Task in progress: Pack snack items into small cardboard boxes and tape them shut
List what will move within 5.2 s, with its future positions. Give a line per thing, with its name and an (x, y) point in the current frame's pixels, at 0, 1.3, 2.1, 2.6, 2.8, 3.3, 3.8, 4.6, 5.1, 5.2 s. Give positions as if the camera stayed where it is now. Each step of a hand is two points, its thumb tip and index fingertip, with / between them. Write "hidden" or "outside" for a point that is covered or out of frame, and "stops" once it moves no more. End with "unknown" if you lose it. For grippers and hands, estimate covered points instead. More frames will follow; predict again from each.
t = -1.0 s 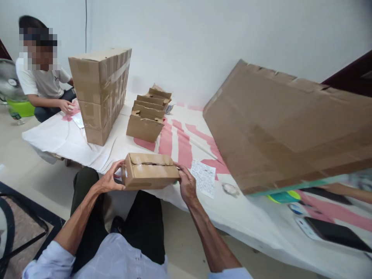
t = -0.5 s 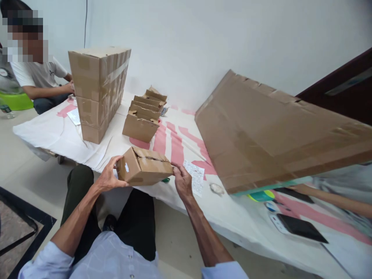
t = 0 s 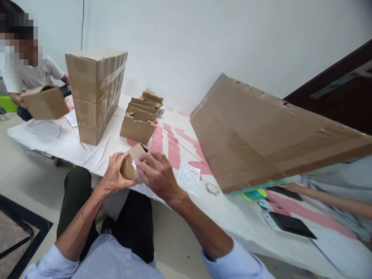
left hand: (133, 183)/(131, 154) (140, 183)/(137, 153) stops

